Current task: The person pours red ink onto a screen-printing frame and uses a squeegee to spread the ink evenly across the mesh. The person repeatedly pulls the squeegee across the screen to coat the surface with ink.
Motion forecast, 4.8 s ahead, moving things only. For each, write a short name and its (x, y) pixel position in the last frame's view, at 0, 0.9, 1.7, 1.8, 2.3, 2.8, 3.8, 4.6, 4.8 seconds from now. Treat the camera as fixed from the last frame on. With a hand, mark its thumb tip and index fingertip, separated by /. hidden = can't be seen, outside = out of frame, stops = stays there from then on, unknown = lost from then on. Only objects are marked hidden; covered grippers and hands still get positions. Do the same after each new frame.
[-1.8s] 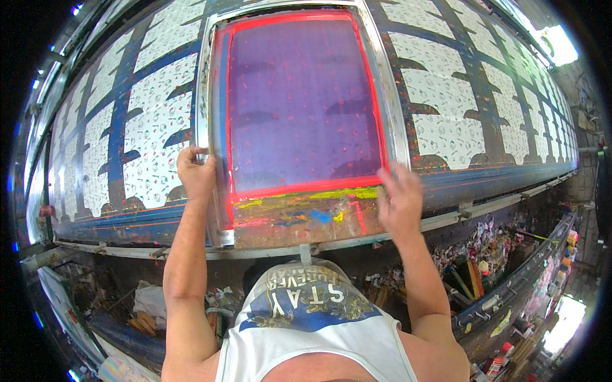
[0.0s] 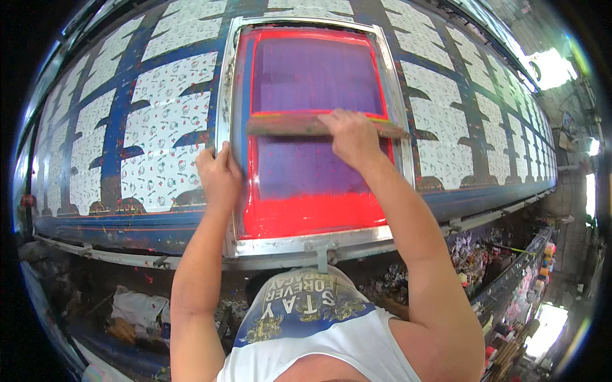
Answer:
metal screen-printing frame with purple mesh: (316, 129) (316, 129) (316, 129) (316, 129) (316, 129) (316, 124) (334, 127) (425, 130) (432, 133)
paint-stained wooden squeegee: (325, 126) (318, 28) (329, 160) (332, 183) (328, 220) (317, 221) (332, 234) (429, 213) (435, 213)
left hand: (228, 155)/(227, 142) (225, 162)/(225, 145) (229, 144)/(227, 136) (230, 143)/(228, 134) (226, 139)/(222, 130) (216, 149)/(211, 134) (217, 152)/(212, 144) (359, 147)/(357, 143) (371, 147)/(370, 144)
right hand: (335, 129)/(325, 120) (329, 28)/(320, 22) (343, 166)/(330, 158) (345, 189)/(332, 181) (343, 240)/(327, 223) (402, 196)/(412, 177) (421, 193)/(423, 182) (476, 184)/(475, 179) (479, 185)/(478, 179)

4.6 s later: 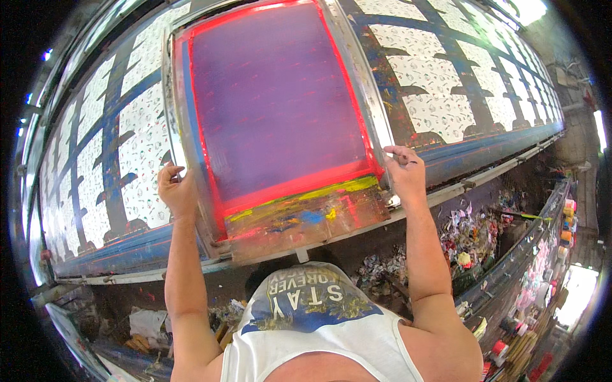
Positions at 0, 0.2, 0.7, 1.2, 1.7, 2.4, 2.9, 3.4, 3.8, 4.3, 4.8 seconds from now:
metal screen-printing frame with purple mesh: (279, 113) (293, 111) (292, 119) (292, 115) stops
paint-stained wooden squeegee: (308, 218) (320, 215) (322, 215) (320, 213) (318, 201) (310, 177) (280, 57) (269, 18) (274, 29) (304, 128) (323, 203)
left hand: (187, 170)/(181, 169) (197, 166)/(191, 165) (201, 165)/(196, 167) (207, 165)/(200, 154) (212, 150)/(204, 139) (211, 152)/(207, 140) (206, 159)/(204, 144) (206, 161)/(203, 147) (206, 161)/(202, 146) (207, 151)/(203, 139) (210, 151)/(204, 141)
right hand: (386, 160)/(386, 151) (397, 159)/(397, 150) (397, 162)/(397, 151) (344, 236)/(330, 222) (334, 203)/(314, 191) (318, 179)/(305, 168) (286, 56)/(274, 52) (277, 16)/(268, 14) (279, 30)/(269, 26) (312, 128)/(295, 124) (333, 211)/(314, 198)

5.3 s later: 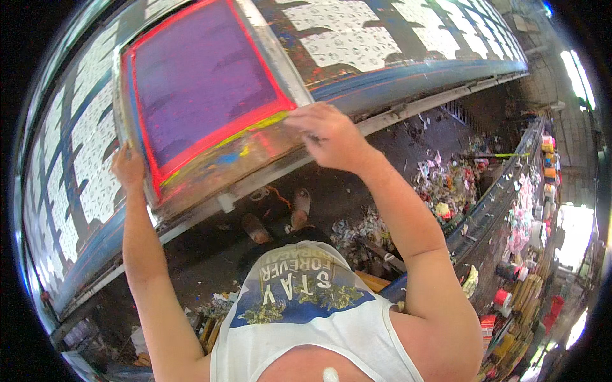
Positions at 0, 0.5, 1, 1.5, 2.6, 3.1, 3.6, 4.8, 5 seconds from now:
metal screen-printing frame with purple mesh: (203, 91) (198, 93) (201, 88) (205, 73) (323, 37) (319, 34) (324, 37) stops
paint-stained wooden squeegee: (229, 160) (229, 160) (234, 170) (239, 153) (384, 97) (380, 96) (385, 96) (389, 91) (390, 91)
left hand: (131, 147)/(126, 141) (126, 154)/(120, 147) (134, 163)/(127, 154) (131, 156)/(125, 154) (261, 75)/(256, 73) (257, 74)/(252, 74) (258, 75)/(253, 76) (264, 73)/(251, 68) (261, 64)/(246, 59)
right hand: (307, 139)/(289, 125) (335, 115)/(331, 91) (296, 104)/(295, 89) (310, 78)/(307, 68) (424, 59)/(420, 55) (419, 61)/(416, 57) (423, 59)/(419, 55) (416, 89)/(411, 73) (408, 105)/(397, 93)

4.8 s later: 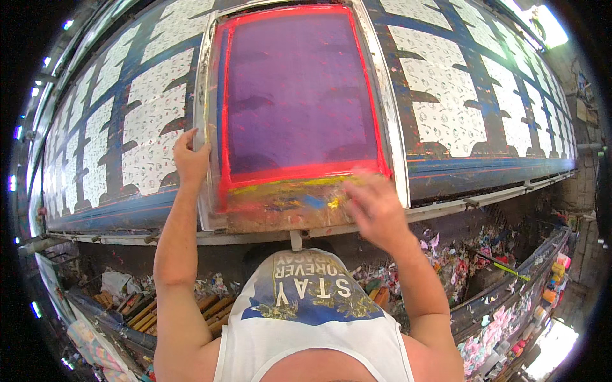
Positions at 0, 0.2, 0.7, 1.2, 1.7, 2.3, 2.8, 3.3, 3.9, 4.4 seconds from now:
paint-stained wooden squeegee: (306, 203) (308, 204) (307, 187) (306, 183) (299, 51) (291, 7) (295, 41) (308, 158) (315, 200) (308, 198)
left hand: (206, 140)/(197, 132) (206, 130)/(196, 121) (217, 125)/(210, 115) (220, 127)/(215, 113) (212, 132)/(208, 118) (209, 139)/(206, 121) (209, 132)/(205, 117) (211, 124)/(208, 113) (208, 123)/(202, 113) (202, 134)/(196, 120)
right hand: (354, 205)/(353, 183) (328, 225)/(316, 209) (320, 196)/(301, 180) (324, 190)/(303, 174) (305, 52)/(295, 46) (301, 7)/(292, 4) (302, 44)/(292, 41) (318, 162)/(301, 151) (327, 221)/(305, 201) (386, 165)/(394, 145)

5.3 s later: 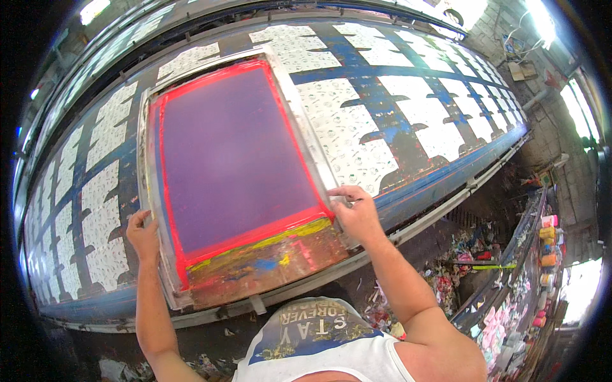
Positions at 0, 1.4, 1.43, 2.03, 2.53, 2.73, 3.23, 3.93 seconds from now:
metal screen-printing frame with purple mesh: (235, 172) (331, 152) (331, 151) stops
paint-stained wooden squeegee: (268, 264) (371, 231) (371, 230) (376, 213) (391, 208) (383, 212) (361, 175) (307, 72)
left hand: (154, 222)/(148, 212) (265, 197)/(260, 196) (265, 197)/(260, 197) (273, 188)/(264, 176) (275, 180)/(272, 173) (276, 181)/(271, 173) (270, 189)/(266, 179) (268, 197)/(266, 184)
right hand: (335, 204)/(331, 193) (420, 186)/(418, 175) (419, 190)/(418, 178) (411, 213)/(401, 207) (408, 208)/(390, 203) (402, 215)/(386, 207) (379, 173)/(363, 165) (319, 71)/(308, 69)

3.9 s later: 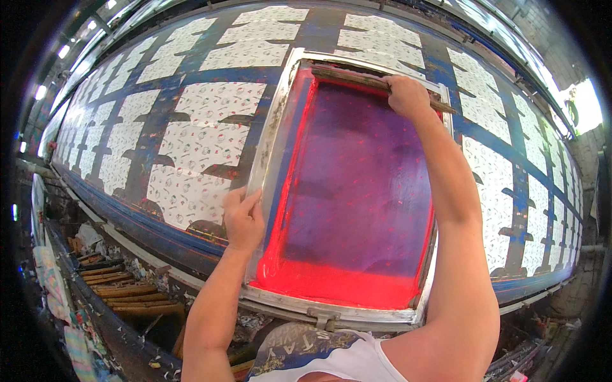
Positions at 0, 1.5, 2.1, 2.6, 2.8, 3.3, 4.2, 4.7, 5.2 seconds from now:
metal screen-printing frame with purple mesh: (354, 186) (354, 186) (355, 188) (355, 193) (356, 193) (393, 204) (471, 213) (469, 218) (477, 225)
paint-stained wooden squeegee: (384, 86) (345, 287) (337, 292) (337, 293) (338, 296) (364, 300) (458, 302) stops
left hand: (256, 204)/(260, 191) (271, 187)/(265, 172) (257, 186)/(252, 170) (258, 192)/(250, 175) (258, 195)/(252, 177) (257, 184)/(253, 175) (404, 227)/(403, 221) (414, 229)/(412, 225) (414, 230)/(413, 222)
right hand: (395, 93)/(385, 83) (360, 306)/(347, 289) (413, 297)/(423, 282) (424, 282)/(430, 265) (428, 283)/(433, 269) (448, 283)/(453, 270) (506, 277)/(507, 269) (507, 279)/(508, 272) (480, 313)/(485, 304)

